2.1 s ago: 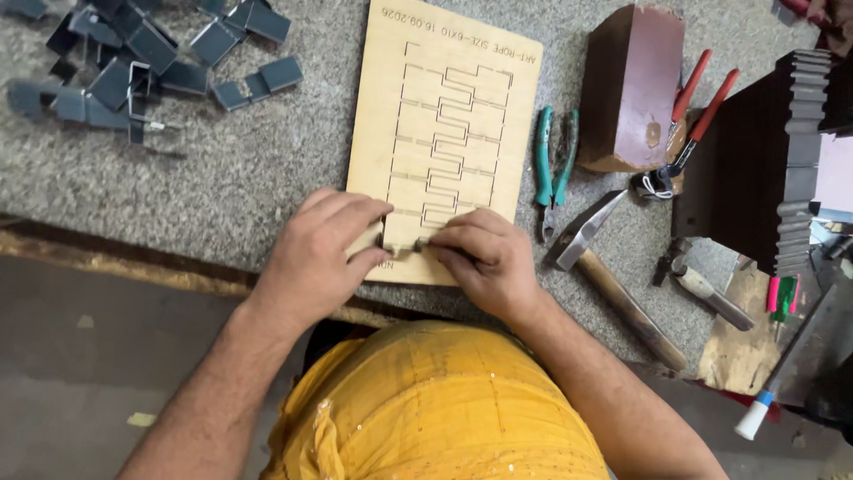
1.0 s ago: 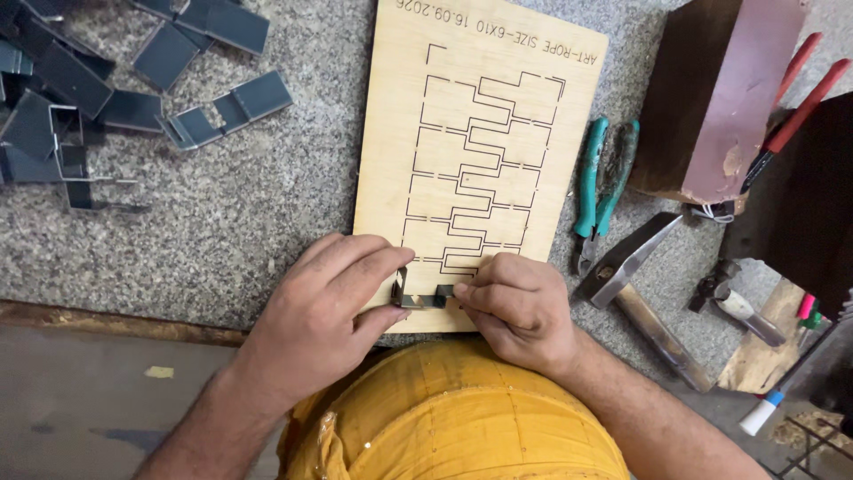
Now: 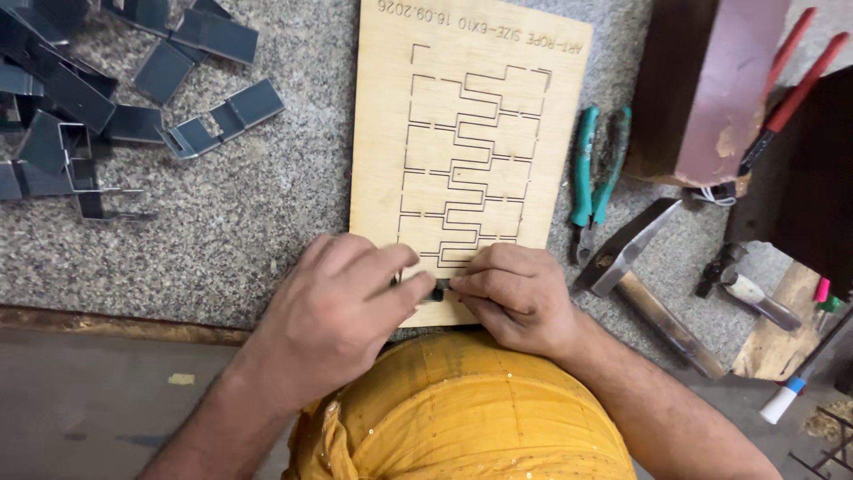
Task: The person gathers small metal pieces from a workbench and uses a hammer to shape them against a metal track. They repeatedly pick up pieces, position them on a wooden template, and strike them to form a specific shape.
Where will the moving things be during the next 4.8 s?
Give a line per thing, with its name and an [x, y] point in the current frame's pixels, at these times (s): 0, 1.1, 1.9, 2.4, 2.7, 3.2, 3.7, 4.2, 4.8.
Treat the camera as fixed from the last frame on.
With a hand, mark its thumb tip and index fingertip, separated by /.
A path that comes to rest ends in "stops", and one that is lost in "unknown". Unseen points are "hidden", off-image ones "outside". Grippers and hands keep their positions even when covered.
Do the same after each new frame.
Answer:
bent dark steel strip: [432, 291] [799, 232] outside outside outside outside outside outside [688, 172]
wooden-handled cross-peen hammer: [650, 304] [586, 305] [791, 320] outside outside outside outside outside [635, 314]
left hand: [403, 309]/[423, 279] [777, 236]/[754, 227] outside outside outside outside outside outside [667, 219]/[659, 189]
right hand: [461, 295]/[459, 286] [628, 372]/[647, 347] [755, 360]/[774, 341] outside outside outside outside outside [678, 375]/[689, 319]

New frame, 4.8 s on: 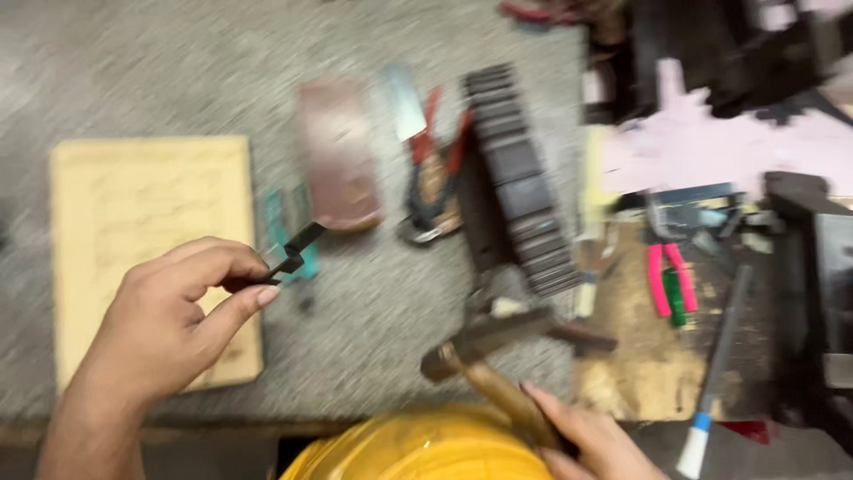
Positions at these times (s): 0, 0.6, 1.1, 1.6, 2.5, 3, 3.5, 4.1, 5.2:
bent dark steel strip: [291, 253] [170, 355] [164, 357] [163, 358] [156, 365] [162, 361] [162, 358] [162, 359] [172, 363]
wooden-handled cross-peen hammer: [496, 389] [442, 337] [453, 336] stops
left hand: [278, 295]/[263, 273] [141, 373]/[144, 364] [129, 370]/[137, 368] [135, 381]/[123, 378] [139, 376]/[127, 334] [138, 377]/[134, 323] [143, 380]/[140, 321] [153, 380]/[146, 312] [153, 357]/[147, 357]
right hand: [548, 452]/[540, 383] [427, 394]/[432, 354] [196, 369]/[183, 343] [201, 361]/[184, 349] [206, 362]/[185, 352] [213, 359]/[189, 352] [200, 354]/[187, 351] [200, 354]/[186, 351] [211, 358]/[191, 354]

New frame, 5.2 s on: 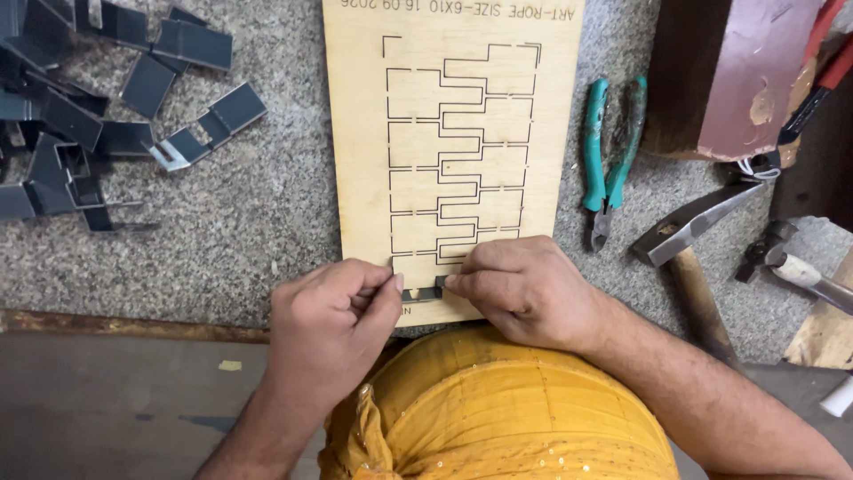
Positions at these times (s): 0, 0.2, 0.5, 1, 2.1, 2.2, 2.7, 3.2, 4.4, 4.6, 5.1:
bent dark steel strip: [422, 291] [426, 294] [417, 296] [399, 299] [405, 300] [403, 299] [402, 301] [399, 296] [663, 361] [722, 356] outside
wooden-handled cross-peen hammer: [694, 292] [694, 292] [694, 292] [694, 292] [694, 292] [694, 292] [694, 292] [694, 292] [694, 292] [653, 306] [767, 403]
left hand: [396, 279]/[386, 276] [399, 277]/[392, 273] [390, 272]/[388, 255] [390, 273]/[389, 258] [391, 283]/[390, 260] [392, 283]/[393, 259] [394, 279]/[389, 263] [390, 276]/[386, 262] [659, 377]/[666, 349] [721, 357]/[724, 337] outside
right hand: [468, 292]/[452, 287] [460, 295]/[453, 290] [457, 298]/[452, 291] [427, 317]/[416, 298] [423, 304]/[418, 296] [420, 309]/[417, 300] [424, 310]/[411, 303] [419, 316]/[408, 299] [740, 408]/[780, 387] [690, 385]/[731, 360] [781, 473]/[782, 446]

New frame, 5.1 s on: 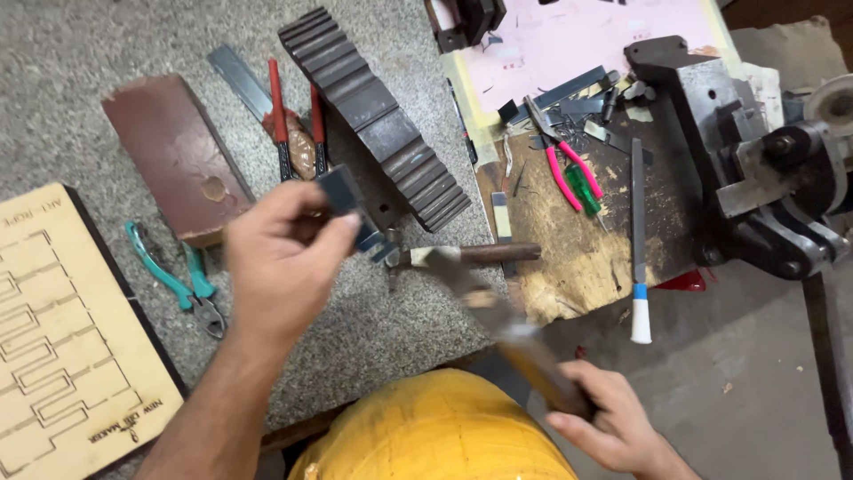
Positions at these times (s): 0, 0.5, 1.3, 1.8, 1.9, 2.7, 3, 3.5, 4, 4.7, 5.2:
bent dark steel strip: [355, 213] [401, 150] [392, 146] [401, 142] [400, 143] [234, 252] [143, 389] outside outside outside outside
wooden-handled cross-peen hammer: [522, 349] [569, 298] [548, 283] [537, 296] [534, 291] [443, 339] [369, 331] [309, 344] stops
left hand: [353, 218]/[352, 210] [412, 180]/[402, 178] [413, 179]/[408, 180] [417, 180]/[409, 179] [418, 180]/[409, 179] [267, 251]/[263, 230] [205, 363]/[206, 330] outside/[108, 456] outside outside outside
right hand: [551, 416]/[550, 385] [578, 387]/[594, 319] [574, 375]/[592, 307] [567, 383]/[580, 317] [568, 382]/[582, 315] [515, 390]/[503, 351] [436, 372]/[415, 332] outside [50, 438]/[15, 434] [42, 443]/[7, 438] [34, 440]/[11, 438]

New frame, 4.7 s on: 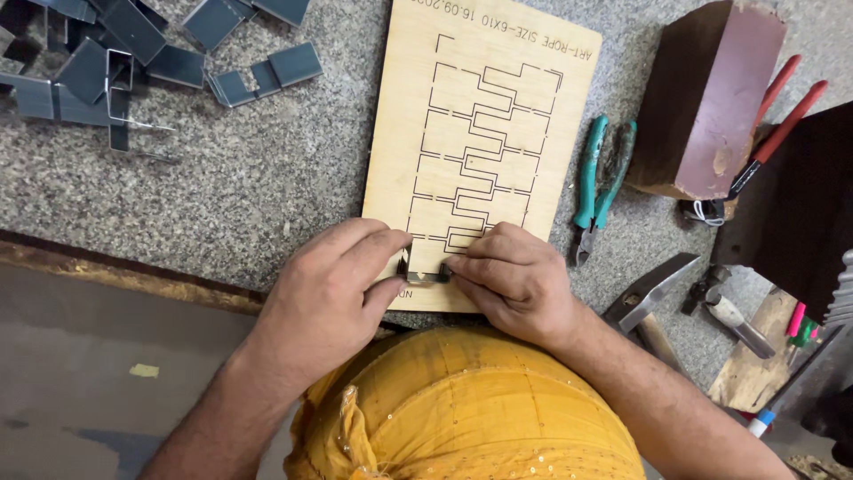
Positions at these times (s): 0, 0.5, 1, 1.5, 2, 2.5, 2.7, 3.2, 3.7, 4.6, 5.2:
bent dark steel strip: [424, 276] [421, 255] [458, 241] [467, 240] [470, 237] [456, 282] [455, 289] outside outside outside hidden
bent dark steel strip: [119, 115] [119, 115] [119, 115] [119, 115] [119, 115] [119, 115] [119, 115] [119, 115] [119, 115] [228, 177] [398, 317]
left hand: [400, 287]/[404, 236] [405, 282]/[408, 234] [416, 274]/[399, 232] [414, 264]/[406, 242] [414, 262]/[406, 243] [412, 271]/[404, 248] [400, 270]/[390, 240] [322, 238]/[307, 212] [202, 208]/[154, 176] [127, 190]/[183, 198] [342, 281]/[373, 295]
right hand: [453, 277]/[450, 260] [451, 270]/[450, 261] [462, 274]/[453, 257] [466, 276]/[454, 256] [462, 274]/[453, 253] [456, 278]/[453, 266] [464, 261]/[464, 252] [523, 20]/outside [323, 205]/[302, 168] [411, 243]/[409, 218] [436, 319]/[428, 289]

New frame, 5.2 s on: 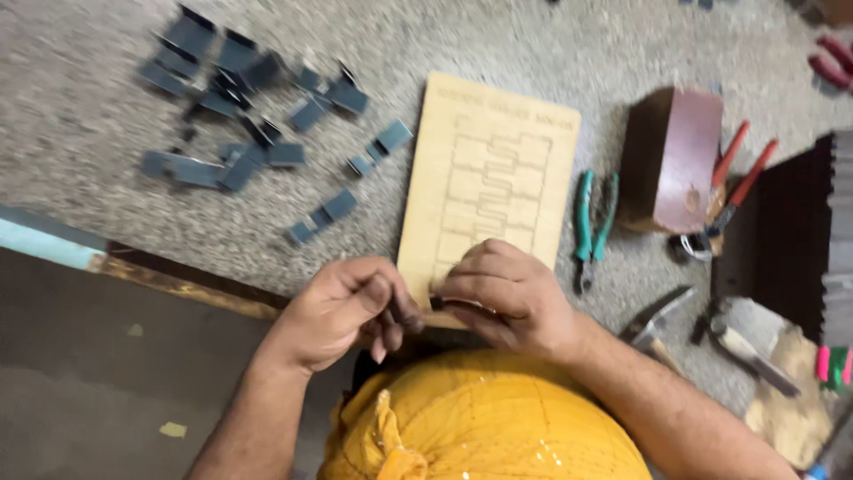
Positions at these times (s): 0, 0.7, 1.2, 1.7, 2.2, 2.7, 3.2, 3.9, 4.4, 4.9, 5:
bent dark steel strip: [424, 309] [464, 301] [466, 299] [470, 300] [470, 300] [471, 300] [472, 301] [472, 303] [479, 294] [546, 349] [574, 370]
left hand: [383, 275]/[405, 295] [450, 310]/[453, 263] [448, 307]/[458, 263] [447, 308]/[460, 264] [450, 309]/[459, 267] [449, 309]/[460, 271] [448, 306]/[461, 271] [451, 306]/[463, 274] [455, 308]/[461, 263] [496, 371]/[524, 329] [531, 397]/[560, 348]
right hand: [454, 311]/[447, 277] [499, 303]/[502, 288] [498, 306]/[499, 293] [502, 306]/[500, 293] [505, 307]/[501, 289] [505, 308]/[504, 293] [501, 303]/[504, 295] [504, 305]/[504, 291] [512, 304]/[511, 288] [618, 371]/[619, 350] [651, 396]/[655, 374]

